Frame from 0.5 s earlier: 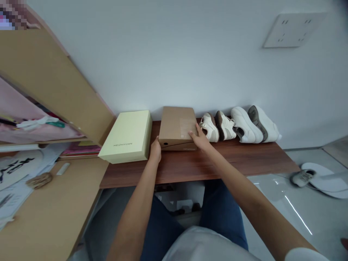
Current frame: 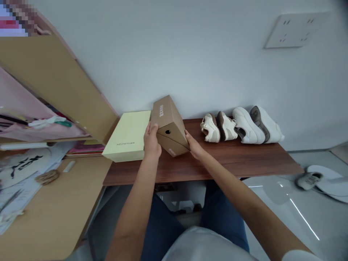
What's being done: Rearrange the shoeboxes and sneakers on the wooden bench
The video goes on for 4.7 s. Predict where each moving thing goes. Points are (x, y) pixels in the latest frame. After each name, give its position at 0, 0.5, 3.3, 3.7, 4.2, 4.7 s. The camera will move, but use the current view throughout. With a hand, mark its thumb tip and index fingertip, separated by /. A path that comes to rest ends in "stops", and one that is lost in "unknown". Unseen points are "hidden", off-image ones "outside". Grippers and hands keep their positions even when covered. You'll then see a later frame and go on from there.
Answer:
small cream sneaker: (210, 128) (210, 128) (210, 127) (212, 127) (208, 120) (205, 124)
small cream sneaker: (227, 127) (227, 127) (228, 126) (225, 125) (222, 121) (219, 124)
left hand: (157, 125)/(153, 119) (157, 128)/(158, 123) (214, 139)/(205, 129) (215, 139)/(212, 135) (210, 137)/(212, 131) (209, 138)/(210, 132)

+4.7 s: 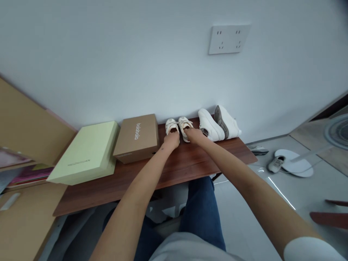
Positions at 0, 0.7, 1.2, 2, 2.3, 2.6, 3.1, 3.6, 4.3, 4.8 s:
large white sneaker: (228, 123) (228, 123) (230, 121) (228, 122) (227, 122) (224, 124) (222, 125) stops
left hand: (177, 142)/(178, 136) (203, 135)/(201, 125) (215, 142)/(207, 133) (213, 136)/(211, 133) (215, 137)/(215, 132) (213, 137)/(213, 132) (214, 138)/(214, 133) (216, 149)/(218, 136) (136, 209)/(142, 208) unknown
right hand: (189, 138)/(186, 134) (216, 125)/(215, 119) (234, 133)/(234, 126) (229, 134)/(230, 129) (232, 136)/(230, 131) (228, 136)/(226, 131) (227, 136)/(224, 131) (218, 135)/(214, 127) (163, 216)/(155, 211) (84, 177)/(104, 159)

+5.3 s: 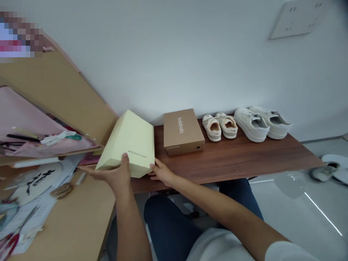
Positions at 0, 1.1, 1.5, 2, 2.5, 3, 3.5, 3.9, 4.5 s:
pale yellow shoebox: (129, 144) (144, 141) stops
small cream sneaker: (212, 128) (212, 128) (212, 128) (212, 125) (220, 127) stops
small cream sneaker: (227, 125) (227, 125) (227, 125) (226, 123) (236, 124) stops
large white sneaker: (251, 125) (251, 125) (251, 125) (251, 125) (251, 125) (253, 118) (262, 121) (263, 118) (258, 121)
large white sneaker: (272, 123) (272, 123) (272, 123) (272, 123) (272, 123) (275, 118) (281, 116) (277, 116) (280, 119)
right hand: (150, 165)/(149, 158) (196, 138)/(198, 129) (200, 150)/(195, 148) (227, 134)/(226, 128) (242, 133)/(240, 132) (282, 124)/(286, 125) (290, 124)/(289, 126) (288, 123)/(287, 124) (261, 131)/(274, 118)

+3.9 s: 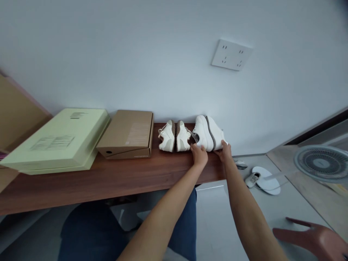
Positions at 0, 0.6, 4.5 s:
left hand: (202, 148)/(197, 144) (47, 200)/(26, 193) (52, 156)/(62, 155)
right hand: (222, 140)/(223, 141) (188, 146)/(202, 135) (53, 148)/(84, 134)

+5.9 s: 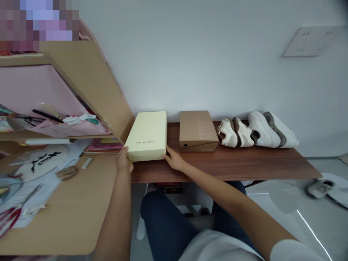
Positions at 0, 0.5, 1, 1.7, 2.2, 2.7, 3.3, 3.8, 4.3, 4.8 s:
brown cardboard shoebox: (198, 130) (198, 130) (198, 130) (196, 130) (192, 127) (198, 127) (205, 127) (194, 123) (192, 129) (190, 130)
left hand: (128, 148)/(127, 147) (130, 148)/(130, 147) (136, 132)/(132, 127) unknown
right hand: (161, 155)/(162, 143) (162, 156)/(163, 143) (199, 135)/(203, 119) (207, 134)/(211, 126) (208, 135)/(208, 131) unknown

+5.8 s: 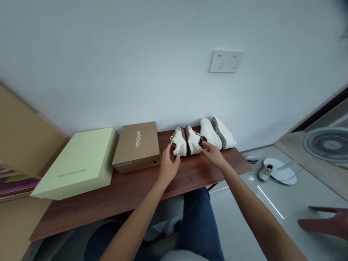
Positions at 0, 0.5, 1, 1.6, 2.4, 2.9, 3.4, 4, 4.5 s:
small cream sneaker: (179, 141) (179, 141) (175, 134) (171, 136) (172, 137) (173, 140) stops
small cream sneaker: (193, 141) (193, 140) (192, 133) (186, 136) stops
left hand: (177, 157)/(170, 145) (183, 154)/(180, 149) (180, 149)/(179, 143) (176, 151)/(176, 145) (189, 144)/(188, 135) (213, 148)/(206, 143) (214, 145)/(210, 142) (215, 149)/(214, 145) (214, 148)/(213, 144)
right hand: (199, 150)/(200, 142) (194, 153)/(195, 147) (195, 147)/(192, 141) (191, 148)/(186, 142) (196, 141)/(193, 136) (228, 145)/(228, 140) (227, 143)/(227, 139) (225, 145)/(223, 140) (223, 146)/(221, 141)

